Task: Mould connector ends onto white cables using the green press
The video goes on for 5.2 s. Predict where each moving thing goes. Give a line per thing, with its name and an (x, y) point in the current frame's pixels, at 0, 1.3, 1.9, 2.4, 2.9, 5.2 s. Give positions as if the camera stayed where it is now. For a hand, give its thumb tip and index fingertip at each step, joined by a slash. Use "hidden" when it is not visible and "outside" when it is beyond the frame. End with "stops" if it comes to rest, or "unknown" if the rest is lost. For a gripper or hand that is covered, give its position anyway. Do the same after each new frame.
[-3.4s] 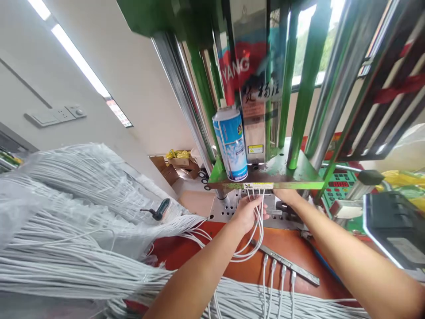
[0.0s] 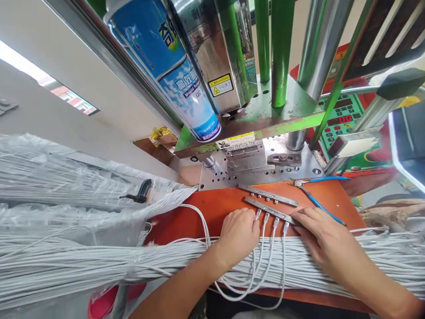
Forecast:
bunch of four white cables: (267, 239) (250, 163) (248, 173) (246, 179) (246, 191) (239, 178)
left hand: (254, 220)/(253, 228) (262, 183)/(260, 186) (247, 164)/(254, 161) (242, 164)/(247, 152) (245, 170)/(247, 154) (296, 231)/(300, 224)
right hand: (296, 228)/(290, 224) (260, 136)/(260, 139) unknown

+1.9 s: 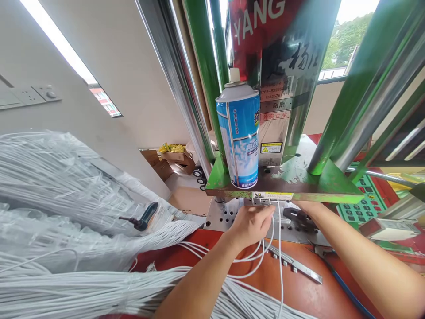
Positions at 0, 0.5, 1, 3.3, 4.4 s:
bunch of four white cables: (269, 226) (268, 233) (265, 247) (261, 230) (261, 230)
left hand: (268, 215)/(275, 213) (263, 214)/(270, 202) (264, 220)/(267, 203) outside/(337, 317) outside

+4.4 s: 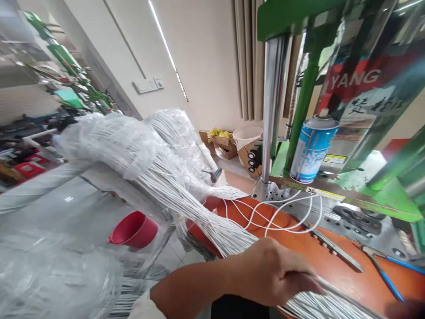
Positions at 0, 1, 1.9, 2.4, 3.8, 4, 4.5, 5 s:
bunch of four white cables: (319, 285) (324, 279) (307, 260) (307, 259) (305, 257) (309, 259) (305, 260) (309, 261)
left hand: (316, 289)/(312, 284) (372, 276)/(354, 286) (333, 253)/(324, 265) (335, 254)/(329, 262) (322, 234)/(313, 241) (321, 233)/(315, 239) (315, 234)/(312, 242) (312, 242)/(307, 247)

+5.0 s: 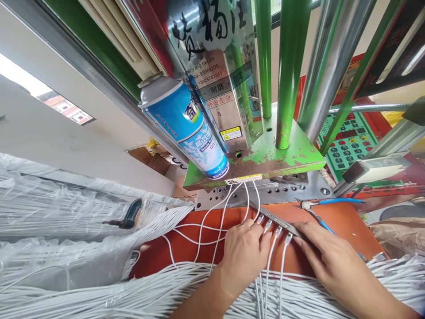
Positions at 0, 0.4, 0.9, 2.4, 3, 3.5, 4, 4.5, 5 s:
metal connector jig bar: hidden hidden hidden hidden hidden hidden (256, 200) (267, 225) (278, 222)
metal connector jig bar: (280, 222) (278, 223) (277, 224) (273, 224) (282, 231) stops
bunch of four white cables: (239, 197) (239, 197) (239, 197) (246, 200) (247, 190) (245, 195) (255, 249) (272, 311) (125, 223)
bunch of four white cables: (271, 252) (275, 251) (271, 256) (272, 264) stops
left hand: (264, 232)/(262, 242) (272, 238)/(268, 246) (267, 224)/(266, 232) (259, 177)/(262, 181) (257, 177)/(261, 180) (255, 176)/(257, 179) (260, 271)/(273, 255) outside (107, 233)/(138, 218)
right hand: (297, 241)/(294, 237) (296, 241)/(290, 234) (293, 239)/(289, 238) (293, 238)/(287, 224) unknown

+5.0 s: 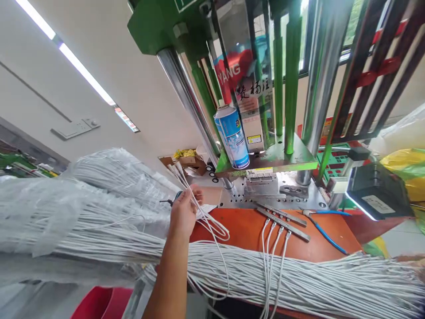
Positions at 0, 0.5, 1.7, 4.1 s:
metal connector jig bar: (282, 223) (273, 219) hidden hidden
bunch of four white cables: (274, 248) (273, 240) (268, 203) (260, 196)
left hand: (193, 193)/(198, 194) (298, 281)/(289, 244) (259, 188)/(262, 176) (286, 283)/(291, 278)

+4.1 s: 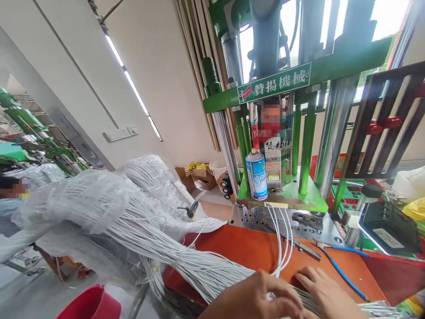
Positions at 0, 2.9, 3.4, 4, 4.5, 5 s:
metal connector jig bar: (307, 251) (307, 251) (295, 235) (292, 241) stops
bunch of four white cables: hidden (312, 292) (283, 251) (279, 257) stops

